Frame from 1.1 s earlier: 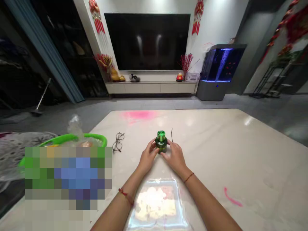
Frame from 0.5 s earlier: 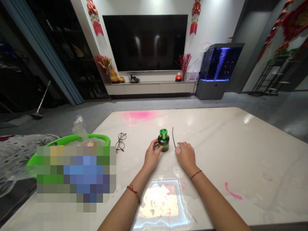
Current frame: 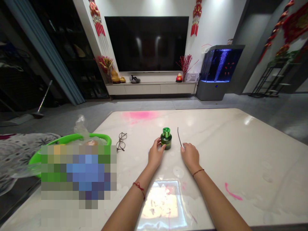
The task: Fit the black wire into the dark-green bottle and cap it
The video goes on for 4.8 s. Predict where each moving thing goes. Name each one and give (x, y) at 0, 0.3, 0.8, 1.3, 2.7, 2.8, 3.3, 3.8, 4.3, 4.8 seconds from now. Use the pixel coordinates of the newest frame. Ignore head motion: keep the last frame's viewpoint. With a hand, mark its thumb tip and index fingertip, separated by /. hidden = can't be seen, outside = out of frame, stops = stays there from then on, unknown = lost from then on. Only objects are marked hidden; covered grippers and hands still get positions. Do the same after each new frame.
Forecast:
dark-green bottle: (166, 142) (169, 143) (170, 146) (170, 152) (170, 147) (170, 147) (170, 147) (168, 146) (171, 159) (171, 161)
shiny green bottle cap: (167, 132) (169, 132) (170, 135) (170, 141) (170, 136) (170, 136) (170, 136) (169, 135) (172, 145) (173, 147)
thin black wire: (179, 137) (183, 142) stops
left hand: (165, 146)/(161, 138) (167, 146)/(165, 138) (167, 148)/(165, 140) (167, 157)/(165, 150) (147, 146)/(152, 165) (151, 147)/(155, 169) (162, 148)/(161, 148) (170, 151)/(164, 138) (167, 160)/(166, 151) (172, 164)/(168, 148)
right hand: (183, 147)/(183, 146) (180, 146)/(181, 140) (172, 150)/(174, 142) (172, 157)/(174, 148) (201, 148)/(196, 166) (197, 149)/(196, 171) (192, 137)/(184, 140) (168, 142)/(171, 134) (169, 151)/(170, 147) (168, 145)/(172, 138)

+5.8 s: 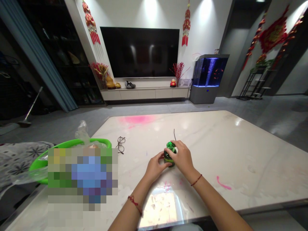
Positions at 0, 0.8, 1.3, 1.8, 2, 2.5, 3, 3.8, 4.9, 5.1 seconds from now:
right hand: (167, 148)/(169, 143) (168, 149)/(167, 142) (168, 149)/(169, 141) (167, 152)/(174, 149) (168, 152)/(173, 149) (171, 153)/(173, 145) (170, 155)/(173, 146) (167, 148)/(175, 147) (168, 148)/(171, 145) (169, 149)/(170, 146)

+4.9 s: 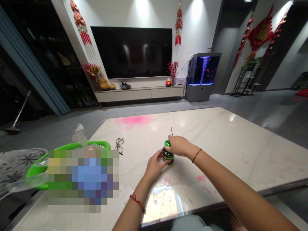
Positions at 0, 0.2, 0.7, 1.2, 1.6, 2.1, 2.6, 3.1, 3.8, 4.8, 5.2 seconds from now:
right hand: (166, 146)/(169, 143) (167, 147)/(169, 144) (168, 149)/(166, 146) (167, 150)/(163, 148) (168, 147)/(173, 136) (167, 150)/(172, 147) stops

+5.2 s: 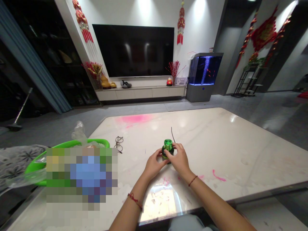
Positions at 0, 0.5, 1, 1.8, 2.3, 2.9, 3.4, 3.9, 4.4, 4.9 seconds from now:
left hand: (169, 161)/(166, 149) (163, 153)/(163, 146) unknown

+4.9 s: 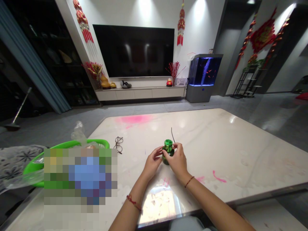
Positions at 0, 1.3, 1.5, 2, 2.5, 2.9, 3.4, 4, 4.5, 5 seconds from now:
left hand: (162, 159)/(163, 147) (161, 154)/(163, 147) (161, 154)/(164, 147) stops

